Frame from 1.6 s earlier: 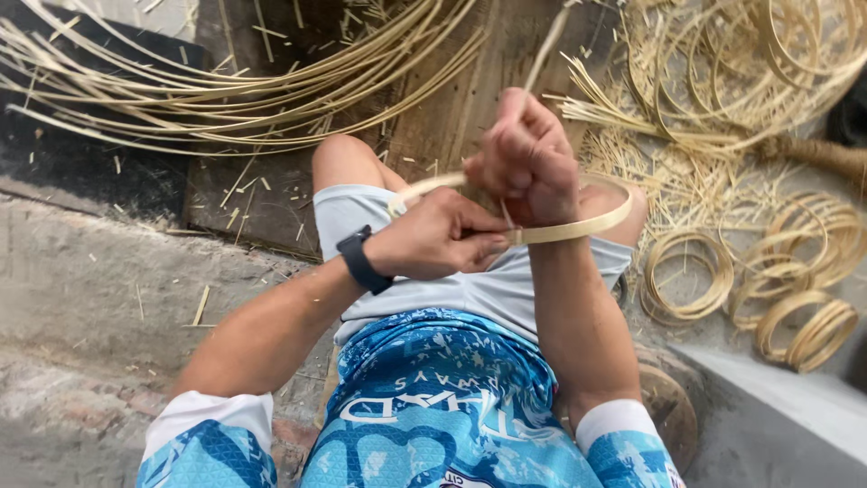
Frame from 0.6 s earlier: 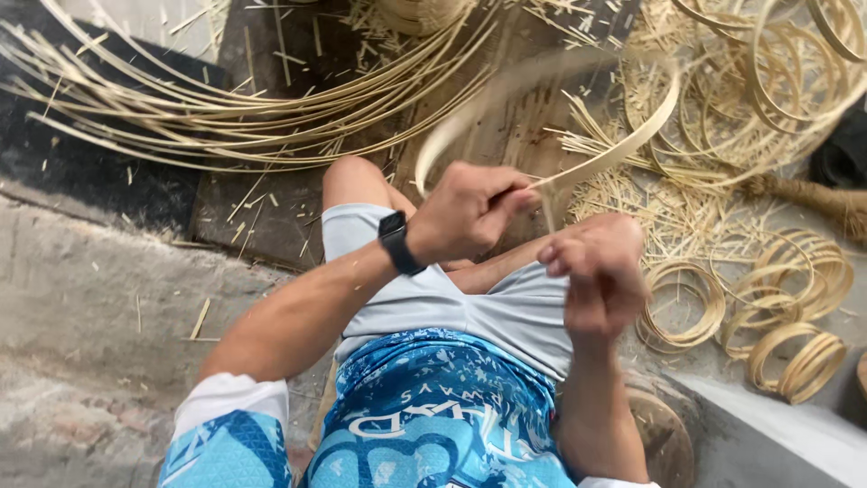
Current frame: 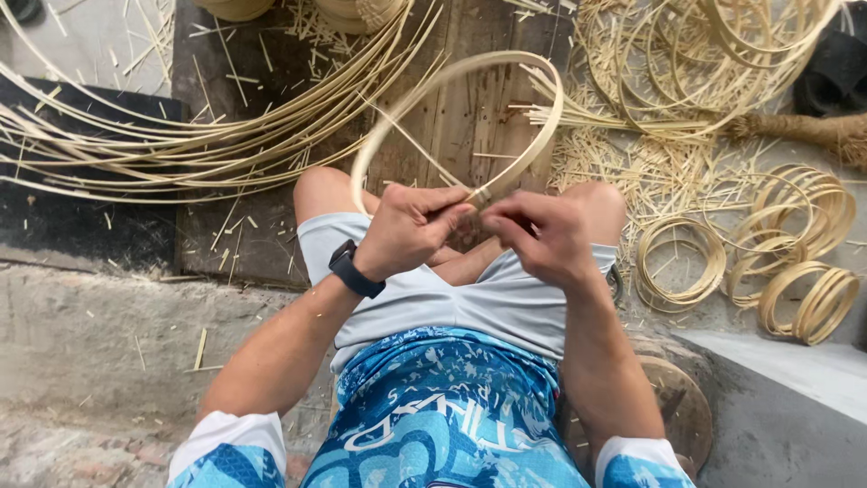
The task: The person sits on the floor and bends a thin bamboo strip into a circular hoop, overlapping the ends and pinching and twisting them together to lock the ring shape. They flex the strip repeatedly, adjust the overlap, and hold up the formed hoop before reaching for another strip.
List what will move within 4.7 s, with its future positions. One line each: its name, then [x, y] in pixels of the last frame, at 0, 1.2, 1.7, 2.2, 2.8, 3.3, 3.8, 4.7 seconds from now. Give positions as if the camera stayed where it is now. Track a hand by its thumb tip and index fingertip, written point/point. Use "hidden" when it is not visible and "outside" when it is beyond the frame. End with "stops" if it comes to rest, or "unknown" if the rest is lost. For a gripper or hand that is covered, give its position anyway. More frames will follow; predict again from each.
bamboo strip hoop: [458, 136] [489, 144] [411, 147] [432, 255] [419, 282] [319, 230] [319, 234] [326, 235]
thin bamboo binding strip: [423, 152] [454, 204] [356, 191] hidden hidden hidden hidden hidden
left hand: [466, 210]/[477, 201] [443, 203]/[449, 173] [360, 207]/[343, 185] [355, 209]/[351, 199] [385, 201]/[381, 205] [432, 189]/[443, 186] [414, 167]/[429, 180] [426, 188]/[440, 205]
right hand: [476, 201]/[470, 190] [467, 231]/[461, 224] [358, 199]/[332, 193] [369, 206]/[370, 205] [389, 192]/[388, 179] [440, 203]/[437, 196] [433, 197]/[440, 197] [428, 215]/[444, 207]

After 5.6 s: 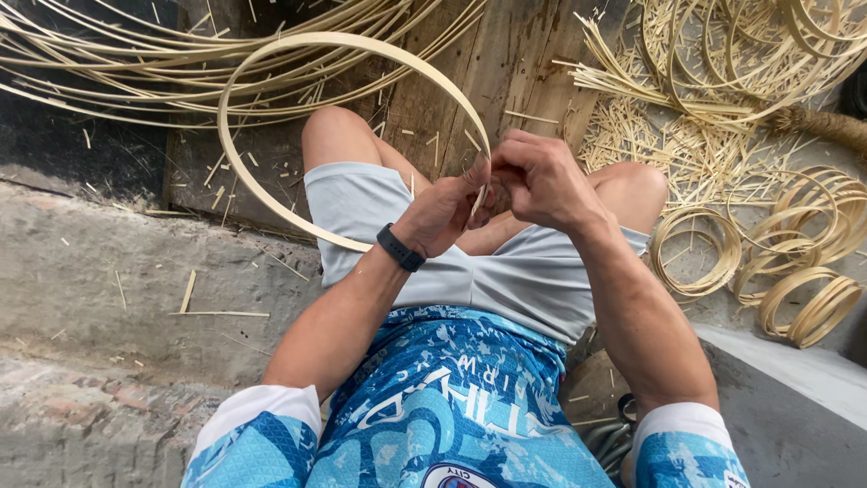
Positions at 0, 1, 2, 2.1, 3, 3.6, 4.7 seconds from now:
bamboo strip hoop: [355, 142] [536, 245] [524, 232] [522, 230] [524, 145] hidden hidden
left hand: [474, 157]/[492, 193] [475, 130]/[489, 178] [456, 139]/[446, 173] [454, 141]/[444, 175] [412, 87]/[422, 126] [329, 48]/outside [374, 170]/[331, 120]
right hand: [509, 175]/[495, 167] [501, 158]/[517, 154] [577, 113]/[589, 160] [590, 121]/[591, 161] [656, 138]/[616, 144] [661, 188]/[646, 186] [712, 174]/[709, 152]

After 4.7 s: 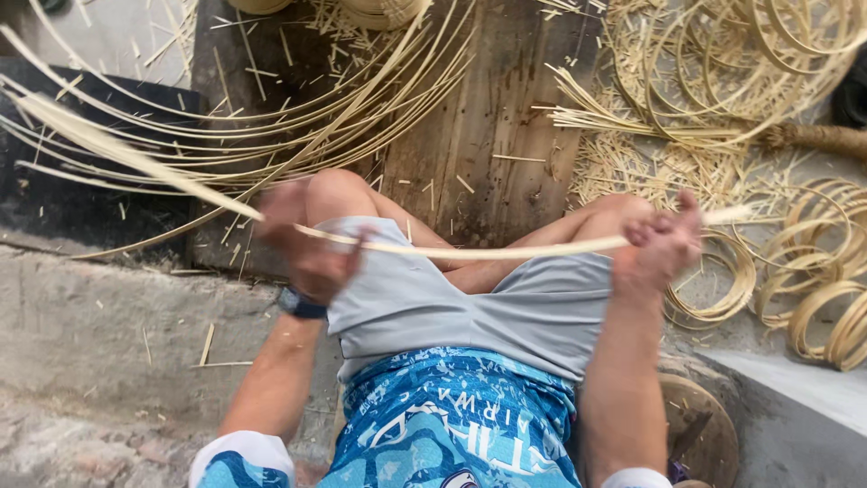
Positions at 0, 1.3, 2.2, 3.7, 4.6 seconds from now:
bamboo strip hoop: [406, 249] [459, 247] [513, 256] [435, 145] [462, 167]
left hand: [362, 227]/[320, 187] [491, 208]/[480, 234] [501, 258]/[494, 271] [376, 176]/[393, 185] [431, 226]/[443, 232]
right hand: [690, 204]/[683, 183] [525, 231]/[483, 225] [521, 262]/[523, 248] [524, 79]/[513, 84] [456, 220]/[456, 220]

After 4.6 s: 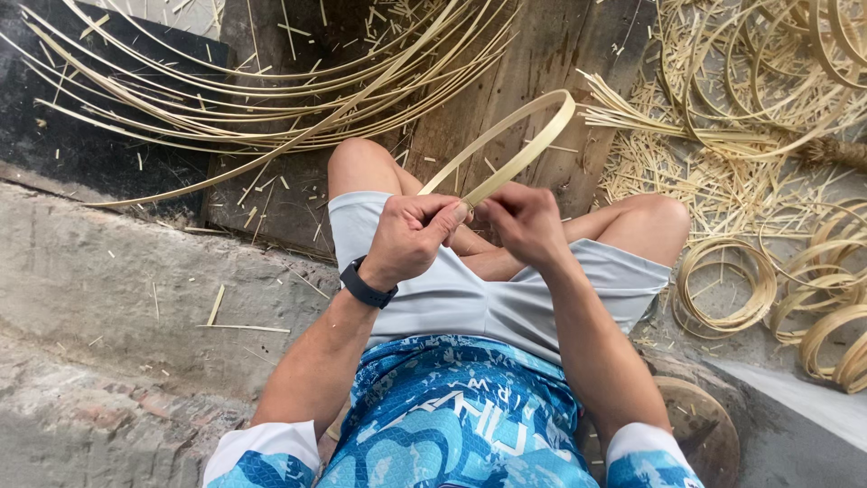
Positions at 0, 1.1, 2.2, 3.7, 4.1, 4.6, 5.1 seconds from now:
bamboo strip hoop: [499, 152] [550, 189] [537, 139] [556, 174] [535, 122] [563, 164] [508, 144]
thin bamboo binding strip: [474, 211] [494, 217] [513, 219] [468, 180] [506, 214] [495, 198] [468, 223]
left hand: [460, 210]/[470, 218] [480, 226]/[486, 239] [489, 194]/[493, 213] [501, 232]/[515, 223] [485, 191]/[494, 190] [499, 242]/[513, 229] [458, 199]/[457, 170]
right hand: [483, 206]/[482, 206] [535, 157]/[520, 175] [536, 244]/[528, 250] [511, 176]/[493, 185] [516, 248]/[517, 245] [503, 176]/[487, 181] [494, 200]/[484, 200]

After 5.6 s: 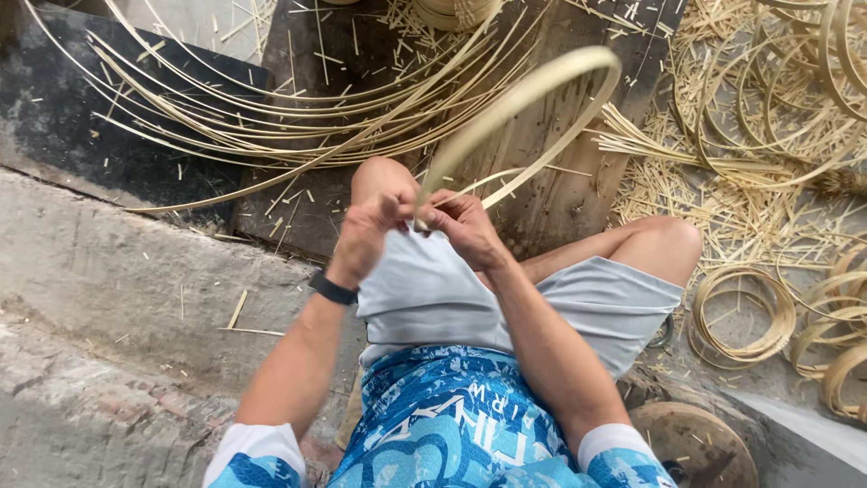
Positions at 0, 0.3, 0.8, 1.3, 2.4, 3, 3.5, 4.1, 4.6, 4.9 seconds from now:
bamboo strip hoop: [522, 136] [460, 297] [458, 296] [446, 298] [530, 224] [530, 222] [565, 190] [531, 249] [541, 275] [541, 280]
thin bamboo binding strip: [481, 183] [394, 221] [438, 158] [426, 184] [515, 225] [507, 243] [522, 176] [496, 223] [498, 236] [498, 236]
left hand: [411, 211]/[425, 200] [464, 209]/[471, 208] [495, 201]/[503, 209] [497, 197]/[490, 219] [508, 191]/[521, 178] [508, 184]/[521, 171] [497, 172]/[500, 167] [468, 179]/[480, 186] [496, 143]/[482, 211] [485, 142]/[479, 210]
right hand: [413, 209]/[403, 207] [452, 232]/[455, 224] [491, 224]/[507, 218] [491, 235]/[503, 231] [558, 207]/[529, 223] [501, 279]/[509, 305] [530, 167]/[521, 174] [500, 210]/[503, 192] [509, 191]/[529, 198] [508, 196]/[521, 199]

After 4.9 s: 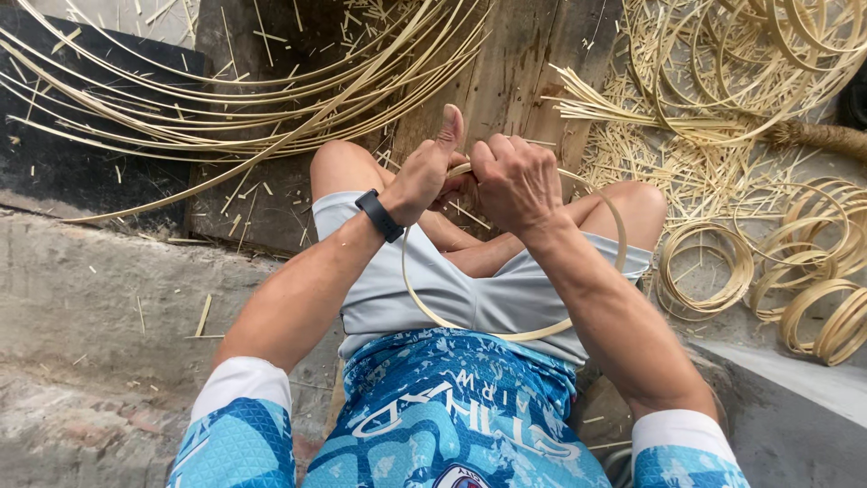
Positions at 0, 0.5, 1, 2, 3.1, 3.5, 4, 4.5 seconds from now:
bamboo strip hoop: [515, 251] [516, 236] [504, 199] [724, 57] hidden hidden hidden hidden
flat bamboo strip: hidden hidden hidden hidden [523, 249] [488, 251] [473, 252] [479, 252]
left hand: [446, 113]/[447, 186] [443, 136]/[443, 172] [405, 125]/[408, 166] [288, 163]/[267, 131] [204, 226]/[198, 219] [262, 90]/[289, 74] [516, 184]/[500, 209] [514, 219]/[501, 230]
right hand: [475, 168]/[488, 171] [489, 141]/[546, 159] [581, 122]/[574, 158] [650, 171]/[650, 160] outside [688, 141]/[711, 139] [533, 224]/[497, 207] [531, 239]/[538, 213]

